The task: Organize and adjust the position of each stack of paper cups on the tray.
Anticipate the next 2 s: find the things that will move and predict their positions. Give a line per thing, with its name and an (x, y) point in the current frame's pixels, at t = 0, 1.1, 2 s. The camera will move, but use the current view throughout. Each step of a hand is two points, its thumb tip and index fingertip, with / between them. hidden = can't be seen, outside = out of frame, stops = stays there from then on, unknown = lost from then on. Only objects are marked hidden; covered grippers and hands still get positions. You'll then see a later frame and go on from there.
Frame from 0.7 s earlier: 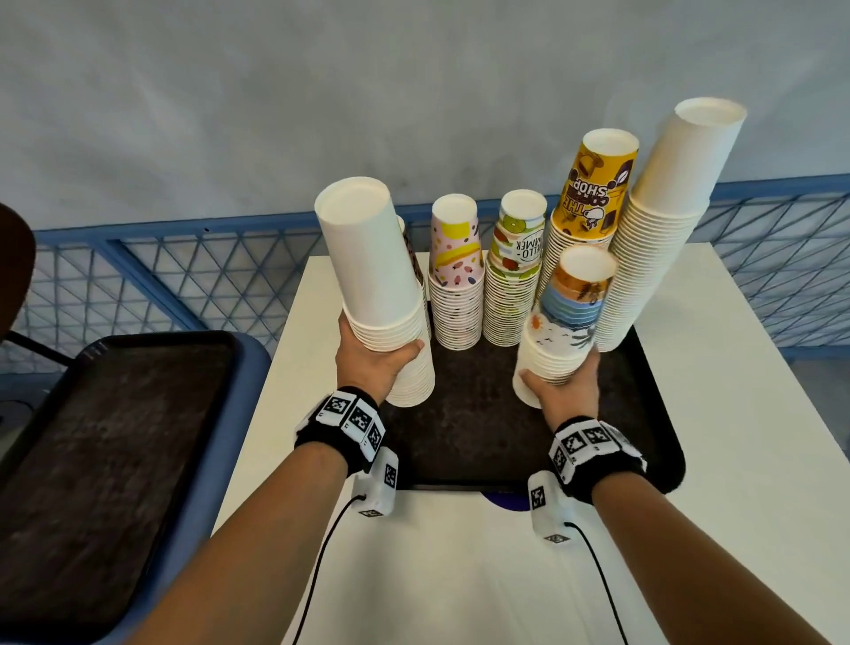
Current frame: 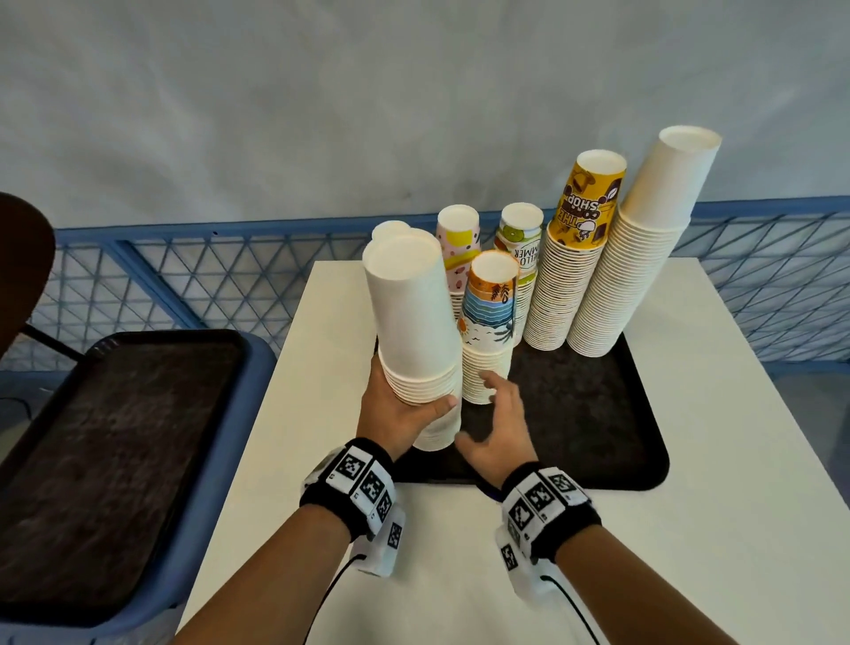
short stack of large white paper cups: (416, 339) (537, 312) (471, 282)
stack of orange and blue beach-print cups: (487, 327) (409, 327) (394, 318)
left hand: (459, 401)/(407, 344) (436, 345)/(388, 315) (422, 337)/(375, 304)
right hand: (453, 437)/(478, 376) (493, 381)/(555, 329) (441, 354)/(496, 305)

